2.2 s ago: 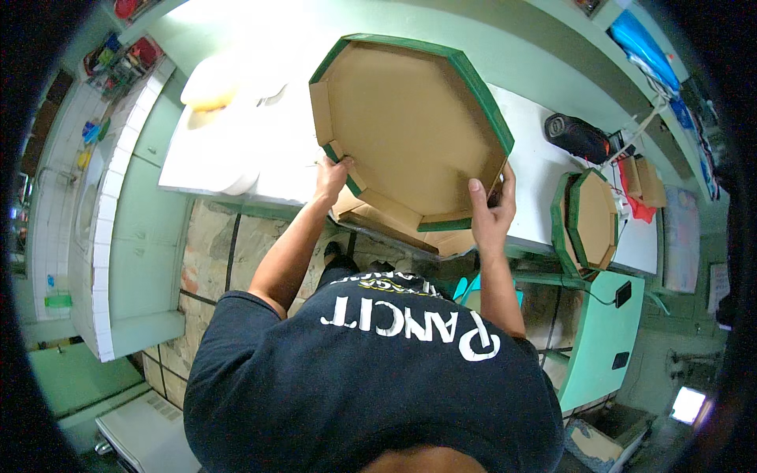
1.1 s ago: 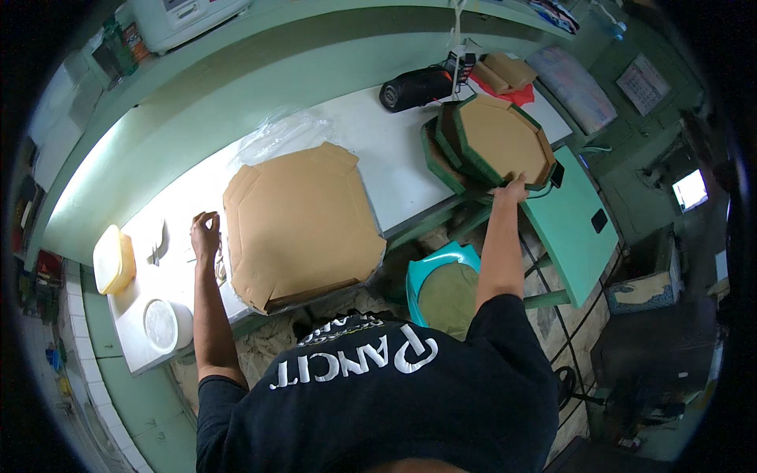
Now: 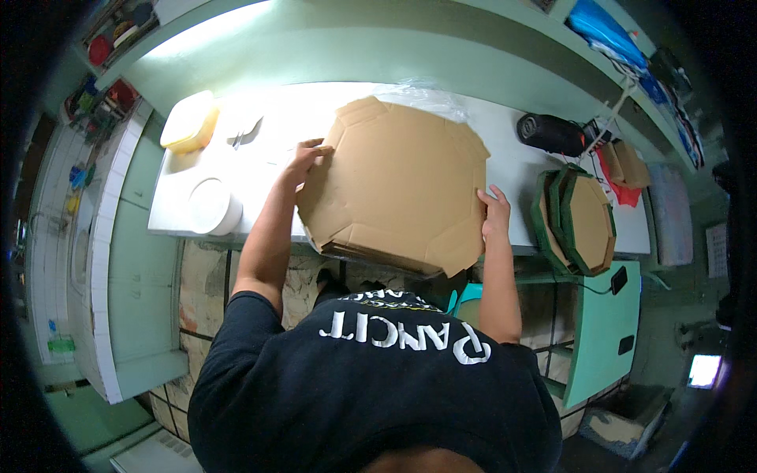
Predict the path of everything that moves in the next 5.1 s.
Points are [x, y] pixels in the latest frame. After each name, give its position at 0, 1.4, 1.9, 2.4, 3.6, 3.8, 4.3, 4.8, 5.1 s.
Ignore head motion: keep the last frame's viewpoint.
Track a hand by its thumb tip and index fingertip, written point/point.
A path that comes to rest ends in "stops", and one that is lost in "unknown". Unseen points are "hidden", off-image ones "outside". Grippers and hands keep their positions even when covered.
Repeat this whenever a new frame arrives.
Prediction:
die-cut cardboard box blank: [397, 187] [458, 116] [397, 183] [399, 184] [399, 175] [400, 177] [400, 157] [410, 157] [423, 169]
left hand: [331, 148]/[325, 141] [372, 126]/[366, 111] [329, 179]/[309, 172] [369, 229]/[368, 221] [377, 234]/[383, 216] [379, 235]/[381, 220] [359, 223]/[363, 235] [335, 203]/[337, 197] [338, 186]/[341, 186]
right hand: [479, 190]/[485, 186] [531, 152]/[553, 138] [445, 228]/[428, 215] [429, 223]/[425, 218] [412, 232]/[415, 219] [416, 238]/[413, 227] [387, 238]/[387, 232] [466, 205]/[473, 192] [474, 215]/[481, 202]

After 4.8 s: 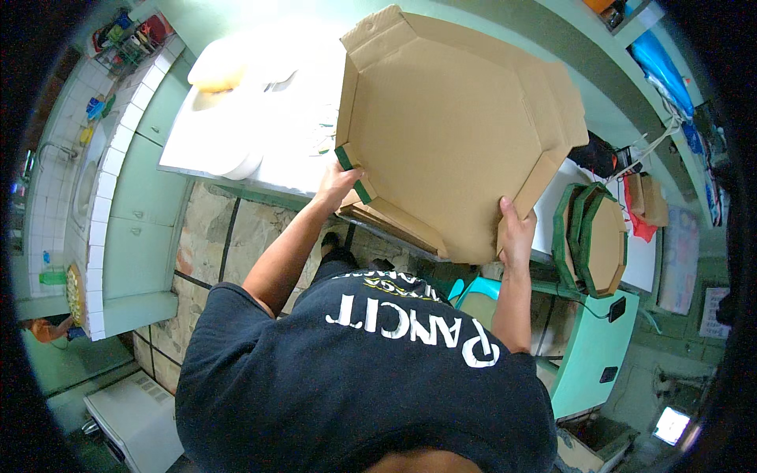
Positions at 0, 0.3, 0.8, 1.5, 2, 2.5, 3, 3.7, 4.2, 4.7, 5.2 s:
die-cut cardboard box blank: [450, 136] [458, 151] [445, 144] [58, 271] stops
left hand: [363, 167]/[365, 161] [369, 149]/[372, 150] [330, 111]/[326, 108] [199, 255]/[204, 247] [162, 363]/[158, 360] [99, 344]/[100, 341] [75, 315]/[78, 316] [78, 307]/[82, 310] [73, 305]/[79, 303] [67, 293]/[72, 287] [71, 280]/[74, 277]
right hand: [500, 196]/[508, 185] [502, 208]/[510, 197] [486, 200]/[495, 189] [183, 263]/[186, 264] [204, 290]/[205, 266] [100, 253]/[103, 251] [77, 263]/[80, 264] [74, 253]/[79, 257] [69, 256]/[74, 259] [65, 267]/[70, 264] [70, 287]/[74, 285]

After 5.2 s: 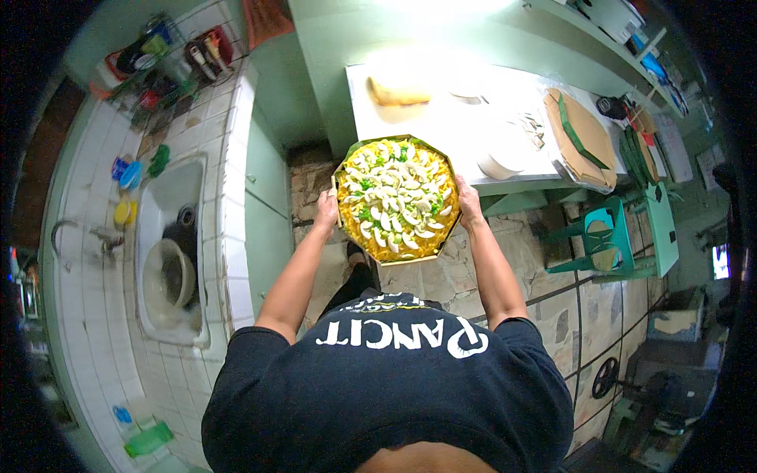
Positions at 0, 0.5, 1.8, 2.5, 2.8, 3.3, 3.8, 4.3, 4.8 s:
round white plastic lid: [506, 151] [506, 151] [547, 169] [527, 179] stops
metal tongs: hidden [473, 114] [473, 114] [473, 114] [467, 107] [525, 183] [506, 189] [447, 170] [460, 158]
left hand: [331, 191]/[337, 191] [336, 190]/[338, 192] [455, 220]/[456, 225] [392, 259]/[398, 257] [399, 259]/[403, 260] [322, 307]/[329, 315] [330, 267]/[330, 279] [289, 288]/[290, 299] [299, 280]/[298, 290]
right hand: [458, 175]/[445, 179] [459, 177]/[452, 177] [561, 180]/[559, 180] [485, 123]/[484, 119] [475, 124]/[474, 119] [532, 199]/[535, 196] [509, 209]/[514, 211] [469, 186]/[466, 195] [482, 181]/[481, 184]

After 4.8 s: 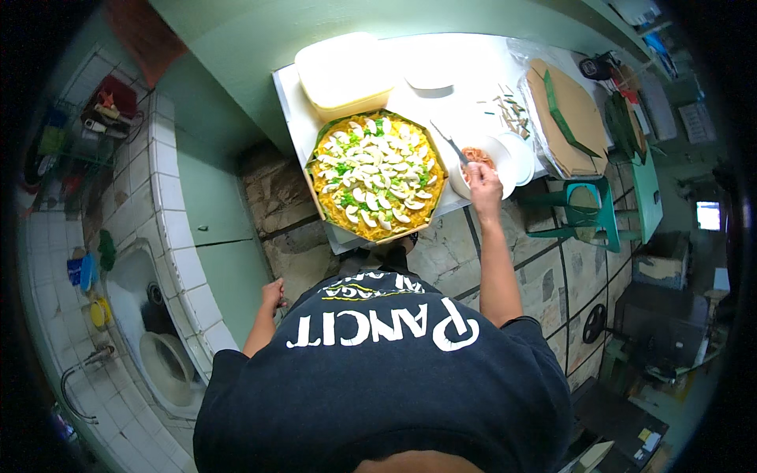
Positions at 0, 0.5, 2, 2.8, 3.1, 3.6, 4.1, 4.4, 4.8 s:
metal tongs: [452, 144] [501, 169] [494, 174] [454, 188] [455, 185] [456, 187] [358, 171] [385, 154] [457, 192]
left hand: [283, 276]/[283, 287] [282, 268]/[282, 280] [286, 257]/[286, 270] [287, 269]/[286, 280] [288, 267]/[287, 279] [285, 269]/[284, 281] [281, 277]/[283, 290] [281, 287]/[282, 298] [280, 271]/[280, 282]
right hand: [473, 165]/[471, 168] [513, 184]/[515, 188] [506, 190]/[511, 189] [470, 208]/[474, 198] [475, 204]/[477, 202] [475, 204]/[477, 204] [388, 182]/[389, 181] [417, 172]/[417, 170] [475, 214]/[478, 211]

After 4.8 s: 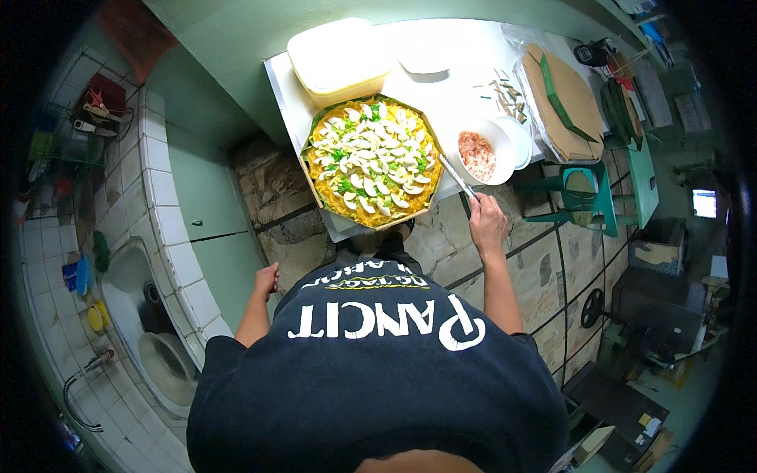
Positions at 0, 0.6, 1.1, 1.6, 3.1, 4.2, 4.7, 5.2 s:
metal tongs: [457, 176] [423, 180] [382, 203] [493, 166] [488, 173] [477, 183] [500, 172] [499, 159]
right hand: [475, 198]/[477, 196] [451, 200]/[452, 191] [419, 208]/[418, 197] [513, 180]/[514, 181] [510, 188]/[511, 189] [500, 201]/[498, 199] [519, 181]/[521, 184] [522, 176]/[524, 172]

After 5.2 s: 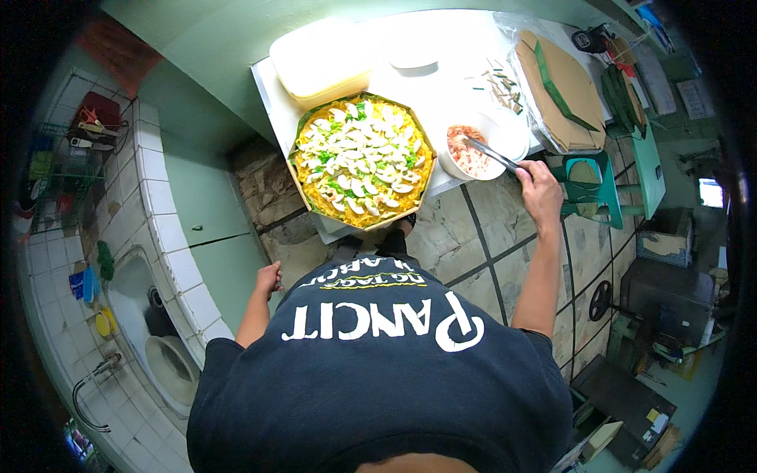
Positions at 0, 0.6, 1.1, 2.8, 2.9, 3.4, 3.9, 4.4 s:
metal tongs: [491, 153] [486, 141] [479, 155] [497, 150] [498, 150] [496, 147] [389, 145] [384, 147]
left hand: [280, 260]/[279, 272] [280, 264]/[280, 275] [281, 253]/[279, 265] [278, 266]/[277, 279] [277, 268]/[277, 281] [278, 263]/[278, 274] [276, 268]/[278, 280] [276, 278]/[279, 290]
right hand: [515, 169]/[517, 166] [508, 161]/[508, 159] [498, 167]/[502, 165] [515, 161]/[520, 165] [516, 161]/[520, 165] [518, 159]/[522, 164] [424, 160]/[424, 160] [412, 160]/[415, 159]

